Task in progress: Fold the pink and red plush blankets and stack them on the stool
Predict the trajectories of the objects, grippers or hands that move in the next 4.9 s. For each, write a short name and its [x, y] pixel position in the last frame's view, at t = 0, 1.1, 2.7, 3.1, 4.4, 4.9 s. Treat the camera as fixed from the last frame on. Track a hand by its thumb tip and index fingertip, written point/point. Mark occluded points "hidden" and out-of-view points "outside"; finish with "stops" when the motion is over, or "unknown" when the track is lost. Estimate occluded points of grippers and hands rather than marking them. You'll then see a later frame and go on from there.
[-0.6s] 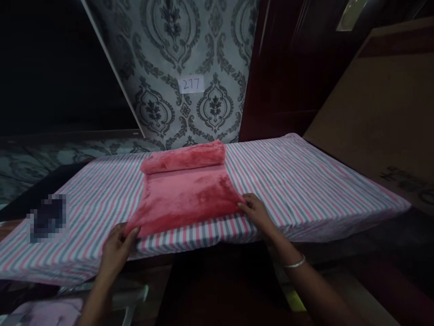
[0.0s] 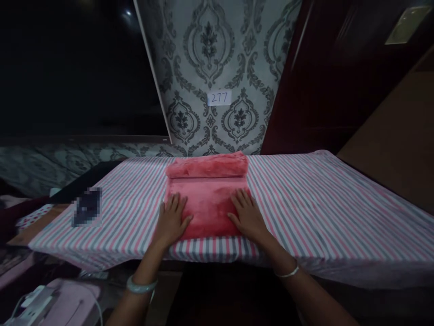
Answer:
right hand: [229, 212]/[230, 195] [229, 215]/[229, 199] [249, 205]/[251, 189] [256, 198]/[254, 191] [249, 193]/[251, 179] [255, 190]/[255, 167]

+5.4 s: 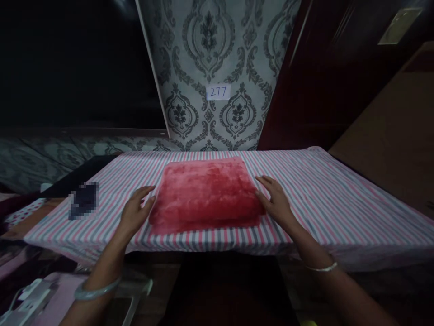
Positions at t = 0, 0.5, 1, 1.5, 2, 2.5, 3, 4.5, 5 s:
left hand: [161, 197]/[161, 189] [200, 175]/[197, 165] [197, 173]/[190, 165] [191, 186]/[185, 172] [201, 201]/[198, 185] [201, 199]/[198, 184] [200, 199]/[198, 185] [156, 211]/[153, 213] [167, 183]/[161, 189]
right hand: [250, 192]/[249, 178] [214, 173]/[217, 164] [214, 174]/[218, 165] [218, 182]/[220, 169] [216, 198]/[217, 183] [259, 195]/[253, 191] [249, 199]/[242, 189] [255, 203]/[253, 201] [248, 185]/[244, 184]

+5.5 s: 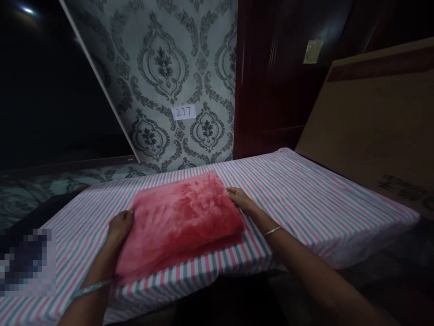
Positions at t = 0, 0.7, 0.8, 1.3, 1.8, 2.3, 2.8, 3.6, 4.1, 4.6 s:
left hand: [134, 209]/[135, 216] [142, 194]/[140, 198] [141, 194]/[140, 198] [141, 227]/[137, 229] [128, 257]/[127, 248] [113, 253]/[113, 245] [190, 227]/[186, 208] [170, 199]/[167, 190] stops
right hand: [224, 197]/[220, 195] [216, 180]/[214, 181] [217, 180]/[216, 182] [229, 214]/[227, 211] [237, 225]/[239, 223] [241, 216]/[241, 209] [198, 223]/[198, 205] [198, 188]/[200, 183] [199, 188]/[201, 183] [192, 196]/[195, 185]

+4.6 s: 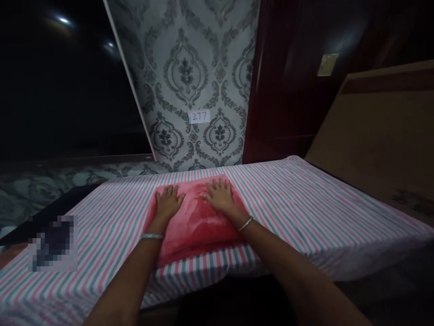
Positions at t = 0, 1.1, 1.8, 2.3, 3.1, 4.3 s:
pink-red plush blanket: [195, 216] [189, 215] [233, 199] stops
left hand: [182, 194]/[178, 185] [159, 211]/[161, 212] [201, 193]/[194, 194] [205, 209]/[197, 200] [233, 183]/[230, 175] [238, 207]/[236, 194]
right hand: [205, 193]/[207, 184] [229, 202]/[226, 201] [269, 196]/[268, 195] [272, 208]/[268, 198] [240, 180]/[240, 173] [237, 199]/[235, 189]

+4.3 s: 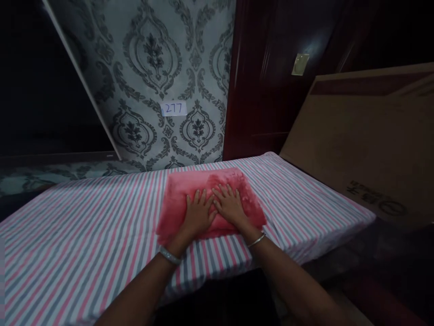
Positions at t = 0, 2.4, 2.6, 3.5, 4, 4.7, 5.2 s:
pink-red plush blanket: [209, 202] [201, 226] [200, 220] stops
left hand: [216, 211]/[214, 196] [167, 185]/[164, 186] [161, 177]/[158, 179] [197, 187]/[193, 181] [177, 185]/[174, 185] [177, 184]/[174, 183] [174, 183]/[174, 183]

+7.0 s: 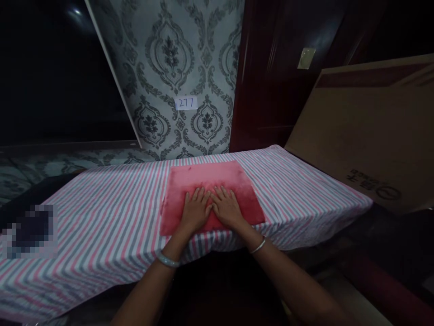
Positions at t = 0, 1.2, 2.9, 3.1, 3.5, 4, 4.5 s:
pink-red plush blanket: [209, 195] [209, 195] [202, 131] [202, 161] [205, 193] [205, 193] [202, 178]
left hand: [211, 205]/[210, 193] [194, 178]/[192, 171] [161, 133]/[154, 125] [159, 172]/[153, 163] [154, 206]/[155, 204] [168, 190]/[167, 192] [163, 177]/[158, 164]
right hand: [212, 205]/[208, 194] [218, 176]/[218, 169] [244, 132]/[246, 125] [247, 166]/[248, 162] [252, 192]/[247, 193] [239, 188]/[238, 185] [239, 171]/[238, 163]

